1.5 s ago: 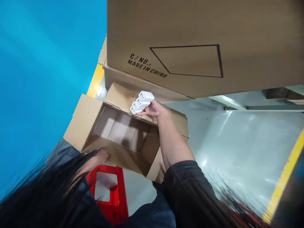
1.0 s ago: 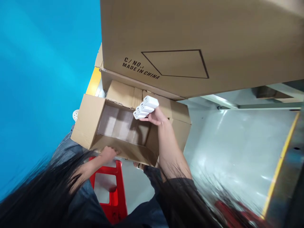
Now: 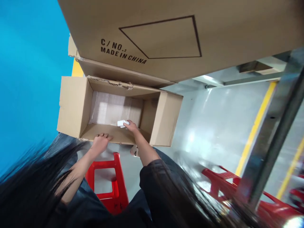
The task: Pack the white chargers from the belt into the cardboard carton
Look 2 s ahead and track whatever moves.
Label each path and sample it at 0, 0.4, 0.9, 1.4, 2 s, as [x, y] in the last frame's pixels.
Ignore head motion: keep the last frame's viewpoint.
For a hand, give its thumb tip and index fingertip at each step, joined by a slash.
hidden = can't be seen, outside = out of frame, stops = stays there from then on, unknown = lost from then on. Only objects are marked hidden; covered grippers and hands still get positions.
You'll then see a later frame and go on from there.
open cardboard carton: [119, 113] [126, 114] [128, 113] stops
row of four white chargers: [123, 124] [173, 130] [150, 132] [172, 129] [199, 125]
left hand: [105, 141]/[113, 138] [107, 143]/[113, 137] [115, 139]/[113, 131] [131, 117]/[130, 113] [130, 122]/[133, 118]
right hand: [123, 124]/[125, 120] [172, 129]/[167, 123] [153, 133]/[148, 122] unknown

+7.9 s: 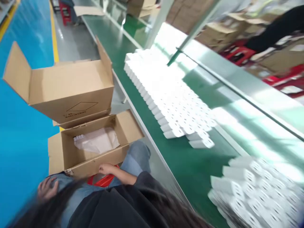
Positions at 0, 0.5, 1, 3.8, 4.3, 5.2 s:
row of three white chargers: [171, 129] [171, 129] [175, 132] hidden hidden [185, 143]

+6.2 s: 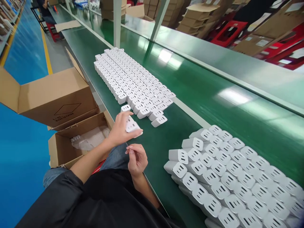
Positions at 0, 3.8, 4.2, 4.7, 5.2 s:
row of three white chargers: [132, 125] [75, 138] stops
left hand: [138, 130]/[132, 115] [59, 168]/[62, 169] [58, 170]/[61, 170] stops

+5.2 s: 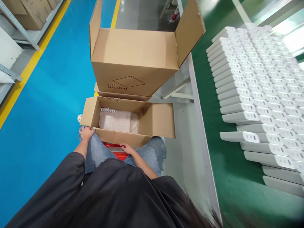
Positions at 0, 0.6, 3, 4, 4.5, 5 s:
bunch of three white chargers: hidden hidden hidden [294, 130] [276, 118] [262, 120]
left hand: [91, 129]/[92, 130] [91, 129]/[92, 130] [91, 129]/[92, 130] [220, 132]/[226, 117] [277, 132]/[290, 115] [254, 136]/[279, 114]

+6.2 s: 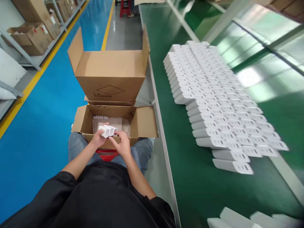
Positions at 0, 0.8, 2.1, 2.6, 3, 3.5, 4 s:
bunch of three white chargers: [107, 131] [107, 128] hidden hidden [96, 121] stops
left hand: [103, 129]/[109, 123] [100, 128]/[100, 127] unknown
right hand: [111, 138]/[113, 134] [108, 128]/[110, 129] unknown

